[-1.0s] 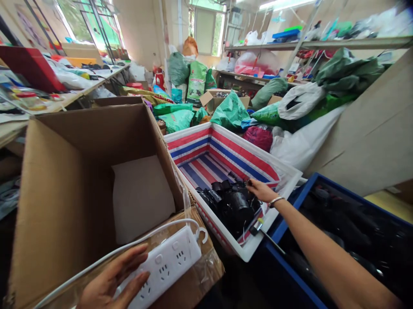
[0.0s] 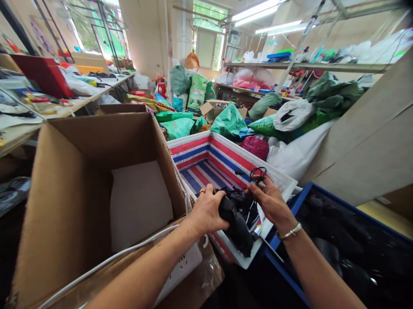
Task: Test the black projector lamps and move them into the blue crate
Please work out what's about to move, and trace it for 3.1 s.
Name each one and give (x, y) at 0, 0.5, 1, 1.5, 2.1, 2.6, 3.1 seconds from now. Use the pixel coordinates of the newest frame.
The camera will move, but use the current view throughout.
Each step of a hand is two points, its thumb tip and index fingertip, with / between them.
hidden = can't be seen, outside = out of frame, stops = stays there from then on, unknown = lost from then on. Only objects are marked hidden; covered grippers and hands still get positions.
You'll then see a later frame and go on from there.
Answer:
black projector lamp: (236, 225) (238, 244) (230, 208) (225, 206) (219, 189) (218, 206) (199, 221)
left hand: (227, 225)/(228, 198) (227, 228)/(221, 198) (209, 209)/(217, 198) (210, 208)/(221, 205) (201, 194)/(198, 186) (202, 209)/(196, 201) (188, 239)/(177, 234)
right hand: (250, 184)/(251, 180) (237, 190)/(240, 179) (262, 184)/(266, 175) (245, 184)/(247, 174) (240, 201)/(241, 195) (251, 226)/(241, 184) (206, 242)/(220, 193)

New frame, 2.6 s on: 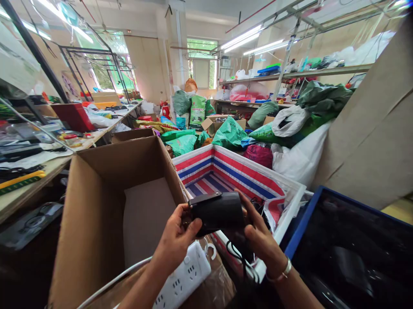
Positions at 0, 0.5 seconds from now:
black projector lamp: (216, 212) (201, 227)
left hand: (202, 215)/(198, 210) (192, 243)/(183, 240)
right hand: (243, 226)/(236, 192) (208, 246)/(217, 201)

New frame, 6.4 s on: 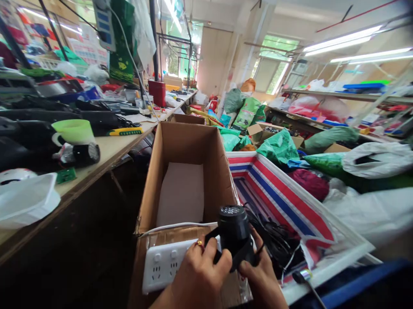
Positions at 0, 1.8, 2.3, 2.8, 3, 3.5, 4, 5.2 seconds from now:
black projector lamp: hidden hidden (268, 234) (281, 221) (283, 236) (256, 252) (226, 254) (203, 216)
right hand: (244, 262)/(248, 225) (369, 306)/(373, 299) (251, 237)/(255, 232) (290, 220)/(282, 214) (308, 237)/(288, 217) (279, 275)/(268, 221) (234, 286)/(240, 233) (248, 252)/(243, 247)

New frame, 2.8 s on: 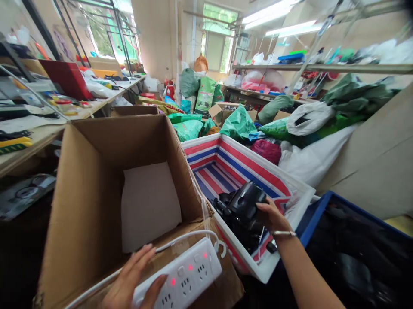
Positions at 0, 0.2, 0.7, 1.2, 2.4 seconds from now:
black projector lamp: (247, 203) (247, 231) (209, 296) (176, 304) (135, 260)
left hand: (167, 277)/(162, 251) (198, 280)/(192, 238) outside/(173, 291) outside outside
right hand: (253, 200)/(247, 194) (269, 227)/(249, 203) outside/(223, 230) outside/(197, 254) (213, 267)/(209, 260)

